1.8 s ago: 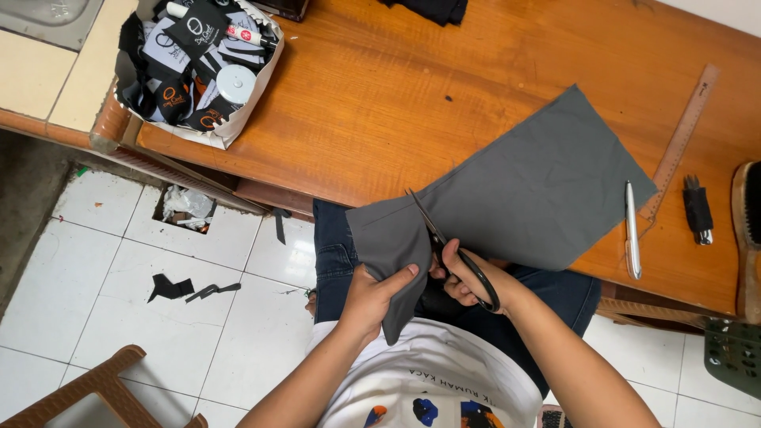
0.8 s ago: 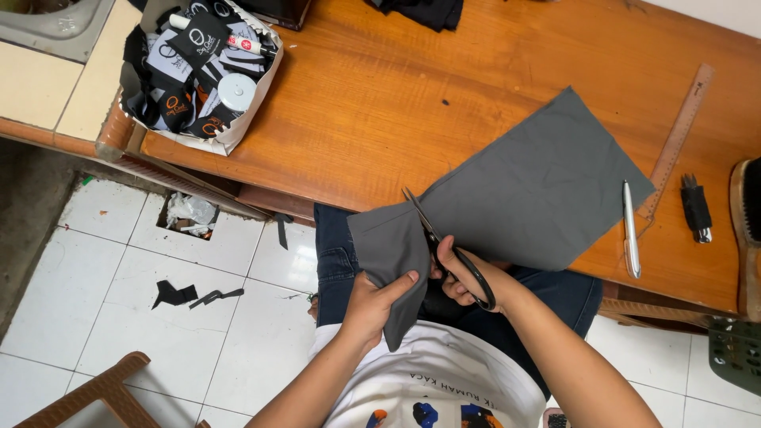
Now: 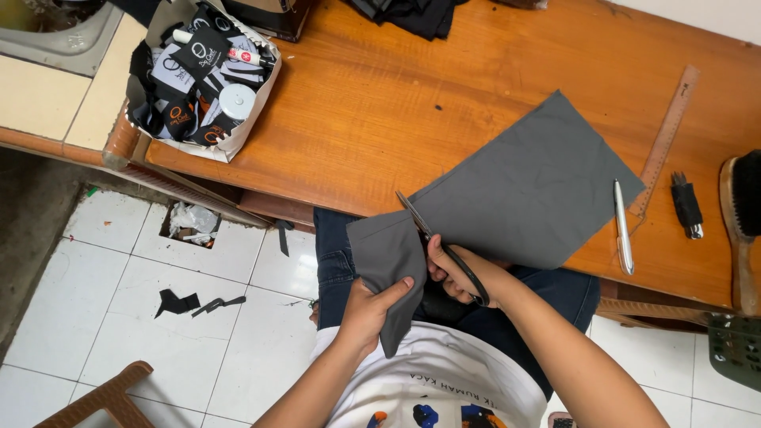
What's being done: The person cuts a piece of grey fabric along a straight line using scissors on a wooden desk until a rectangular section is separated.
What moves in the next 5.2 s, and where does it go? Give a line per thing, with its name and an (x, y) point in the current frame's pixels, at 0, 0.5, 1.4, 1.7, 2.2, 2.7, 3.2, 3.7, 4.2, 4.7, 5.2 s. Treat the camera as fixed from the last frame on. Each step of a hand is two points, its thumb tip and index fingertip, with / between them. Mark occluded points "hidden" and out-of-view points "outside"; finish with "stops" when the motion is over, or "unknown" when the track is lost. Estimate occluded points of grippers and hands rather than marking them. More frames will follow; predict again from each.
black-handled scissors: (432, 240) (438, 319) (476, 320) (478, 318) (480, 319) (481, 326) (502, 333) (488, 320) (488, 322) (490, 320) (504, 336)
large rectangular grey fabric: (528, 189) (527, 195) (527, 195) (527, 195) (457, 198) (446, 185) (444, 184) (449, 184) (466, 171) (461, 150) (459, 156)
small grey fabric piece: (389, 263) (305, 282) hidden hidden hidden hidden hidden hidden hidden hidden hidden
silver pen: (623, 227) (623, 227) (623, 227) (623, 227) (623, 227) (623, 227) (665, 230) (663, 220) stops
left hand: (417, 277)/(406, 266) (296, 265)/(298, 261) (327, 233)/(281, 203) (453, 265)/(447, 239) (372, 233)/(361, 224) (515, 278)/(516, 248) (666, 290)/(662, 242) (456, 194)/(426, 152) (486, 181)/(505, 132) (469, 121)/(499, 94) (483, 250)/(517, 245)
right hand: (433, 227)/(429, 272) (430, 343)/(432, 332) (466, 333)/(464, 346) (467, 330)/(465, 342) (470, 329)/(465, 342) (467, 332)/(467, 343) (470, 324)/(472, 337) (472, 333)/(477, 342) (476, 337)/(475, 345) (478, 336)/(474, 343) (503, 361)/(482, 351)

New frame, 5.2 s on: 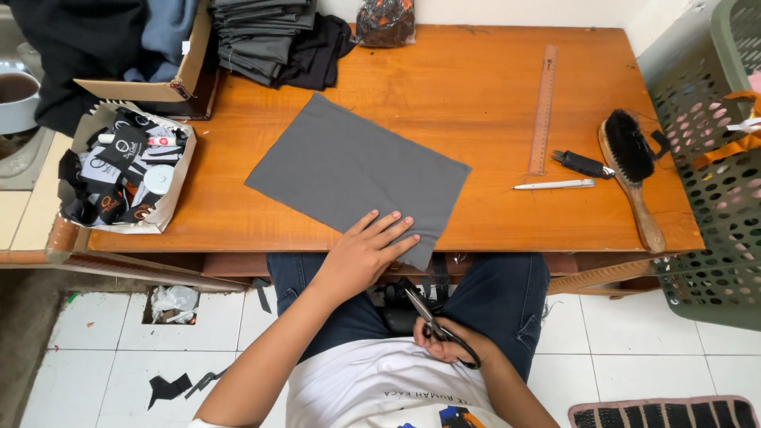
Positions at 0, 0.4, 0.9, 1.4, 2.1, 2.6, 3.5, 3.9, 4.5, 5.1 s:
black-handled scissors: (434, 325) (448, 321) (454, 320) (489, 340) (469, 339) (438, 333) (430, 325) stops
large rectangular grey fabric: (360, 176) (351, 205) (331, 195) (331, 195) (327, 210) stops
left hand: (392, 251)/(417, 238) (347, 274)/(377, 266) (292, 305)/(294, 290) (399, 265)/(394, 278) (400, 286)/(396, 293) (405, 287)/(405, 288) (412, 294)/(405, 288) stops
right hand: (432, 346)/(423, 345) (441, 333)/(421, 326) (442, 346)/(434, 325) (448, 371)/(479, 315) (470, 360)/(443, 333) (441, 352)/(422, 330) (429, 336)/(419, 341) (427, 337)/(417, 344) (425, 343)/(418, 340) (432, 333)/(421, 338)

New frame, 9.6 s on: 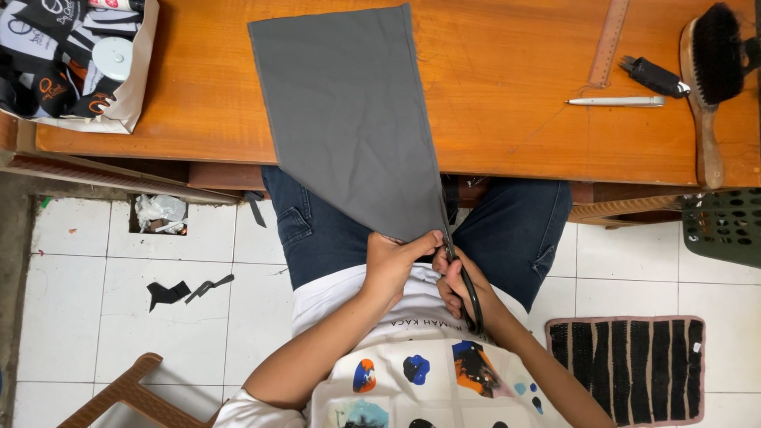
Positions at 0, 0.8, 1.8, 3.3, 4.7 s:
left hand: (443, 236)/(433, 223) (446, 239)/(433, 225) (447, 245)/(434, 222) (441, 234)/(440, 238) (445, 238)/(443, 242)

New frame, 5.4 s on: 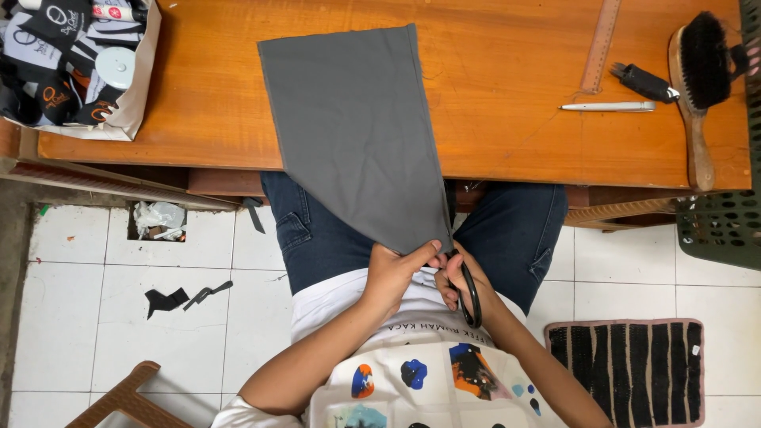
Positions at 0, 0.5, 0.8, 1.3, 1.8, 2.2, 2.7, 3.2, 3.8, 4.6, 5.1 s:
right hand: (458, 256)/(435, 264) (458, 257)/(435, 262) (457, 255)/(432, 251) (457, 253)/(429, 252) (457, 253)/(433, 253) (456, 253)/(430, 249) (455, 254)/(432, 246) (454, 252)/(428, 246) (456, 252)/(430, 253) (453, 251)/(434, 255) (453, 249)/(429, 244)

